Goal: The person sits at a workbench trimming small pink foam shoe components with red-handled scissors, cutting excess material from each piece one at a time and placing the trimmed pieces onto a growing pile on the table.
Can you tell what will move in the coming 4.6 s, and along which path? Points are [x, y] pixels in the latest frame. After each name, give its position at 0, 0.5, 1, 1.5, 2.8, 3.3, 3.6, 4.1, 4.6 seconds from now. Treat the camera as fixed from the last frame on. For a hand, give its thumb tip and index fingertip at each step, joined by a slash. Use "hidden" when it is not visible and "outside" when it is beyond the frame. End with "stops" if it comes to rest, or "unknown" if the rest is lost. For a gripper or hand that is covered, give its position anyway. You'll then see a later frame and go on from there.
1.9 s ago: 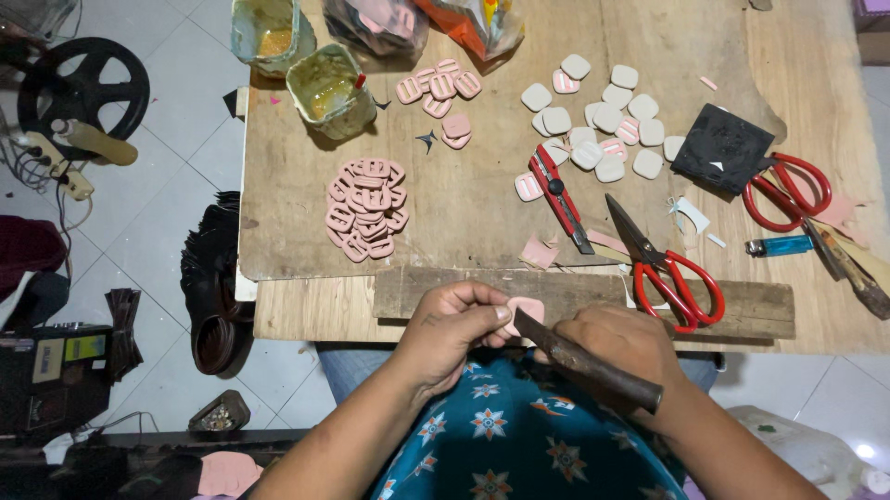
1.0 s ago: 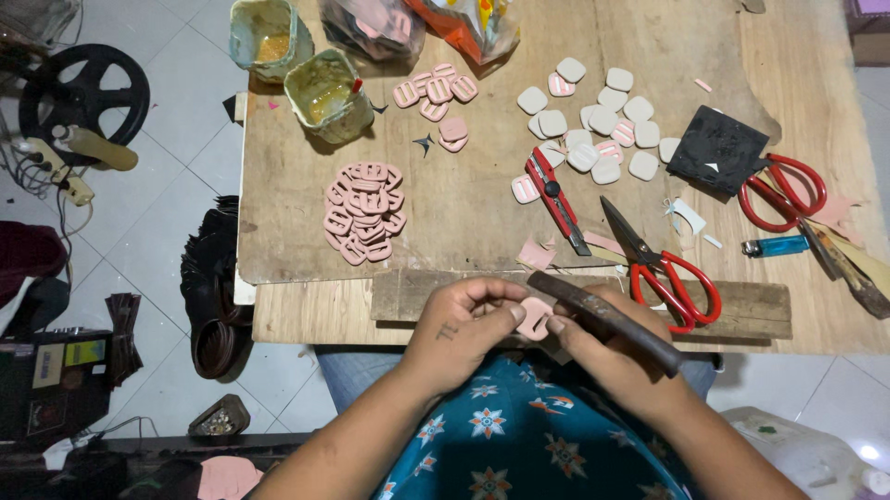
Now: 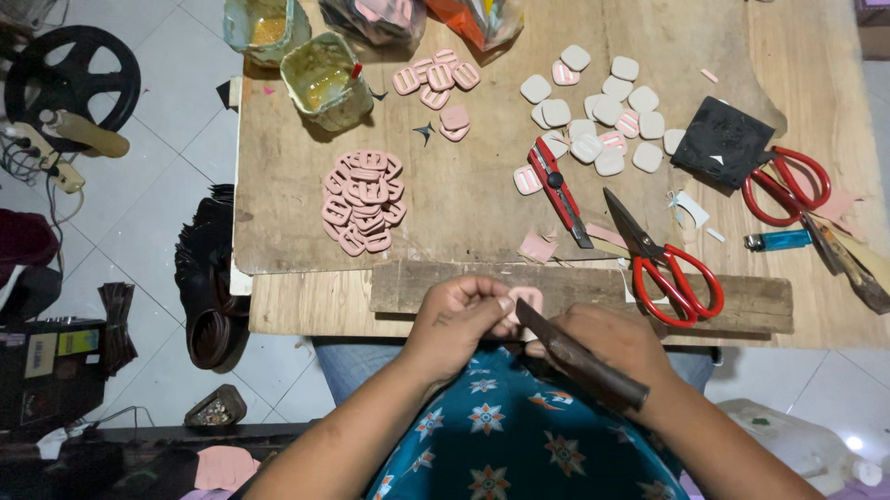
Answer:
dark metal hammer with wooden handle: [580, 360] [597, 289] [553, 315] [542, 333] [569, 300] [553, 303] [548, 314] [620, 328] [560, 355]
pink slotted buckle piece: [526, 306] [503, 293] [506, 291] [507, 292] [503, 283] [502, 287] [503, 289] [493, 273] [511, 278]
left hand: [508, 299]/[514, 297] [500, 311]/[499, 299] [498, 317]/[498, 305] [497, 314]/[497, 273] [502, 311]/[500, 295] [499, 311]/[496, 279] [499, 312]/[495, 270] [488, 277]/[498, 266] [504, 285]/[505, 267]
right hand: [535, 357]/[549, 343] [578, 324]/[589, 306] [542, 334]/[534, 303] [544, 341]/[522, 305] [549, 315]/[549, 285] [542, 325]/[534, 291] [535, 333]/[524, 301] [582, 347]/[583, 321] [550, 354]/[542, 300]

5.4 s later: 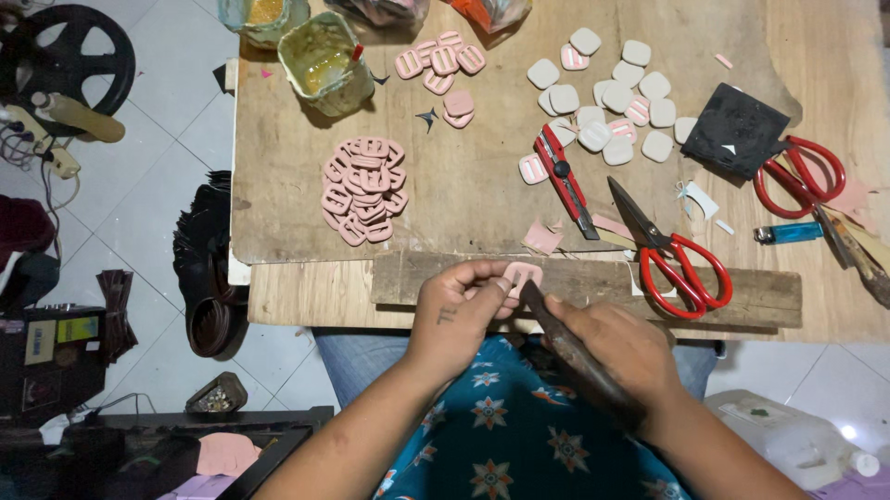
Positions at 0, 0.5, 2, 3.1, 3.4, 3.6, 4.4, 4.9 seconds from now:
dark metal hammer with wooden handle: [580, 358] [582, 357] [545, 301] [605, 302] [601, 300] [584, 330] [584, 328] [559, 372]
pink slotted buckle piece: [521, 279] [532, 299] [510, 278] [509, 305] [507, 309] [509, 315] [519, 309] [507, 299]
left hand: [504, 279]/[517, 272] [514, 305]/[529, 298] [508, 316]/[502, 296] [507, 306]/[518, 296] [509, 310]/[520, 303] [508, 317]/[518, 309] [503, 302]/[510, 295] [497, 291]/[503, 286]
right hand: [554, 347]/[549, 297] [555, 354]/[536, 310] [535, 317]/[527, 280] [582, 323]/[579, 296] [576, 325]/[569, 315] [555, 345]/[561, 324] [551, 339]/[555, 315] [549, 372]/[540, 340]

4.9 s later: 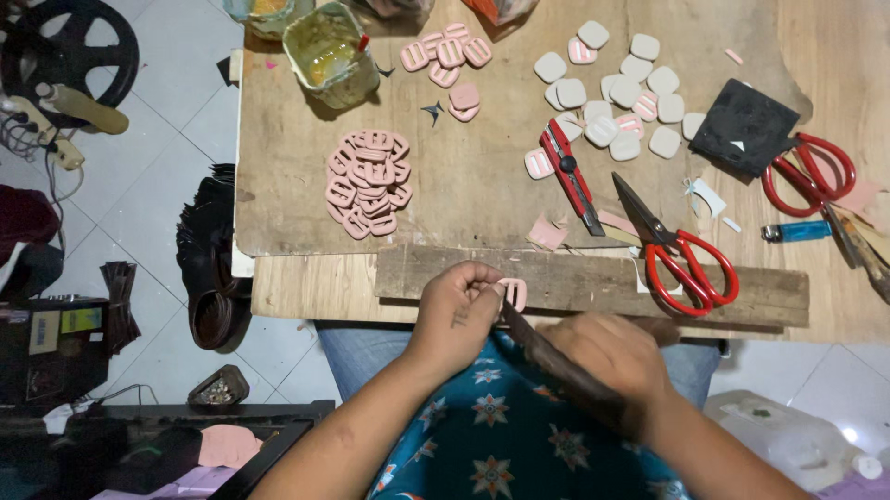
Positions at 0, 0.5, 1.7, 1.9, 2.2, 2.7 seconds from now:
dark metal hammer with wooden handle: [562, 368] [595, 272] [564, 309] [579, 286] [601, 254] [597, 250]
pink slotted buckle piece: [510, 294] [512, 280] [510, 277] [509, 279] [506, 264] [376, 175]
left hand: [500, 287]/[506, 281] [501, 305]/[500, 291] [500, 304]/[501, 296] [508, 307]/[501, 296] [490, 280]/[494, 265] [346, 181]/[343, 168]
right hand: [552, 368]/[543, 335] [575, 308]/[586, 290] [550, 327]/[546, 284] [558, 311]/[562, 303] [583, 271]/[584, 267] [581, 269]/[581, 262]

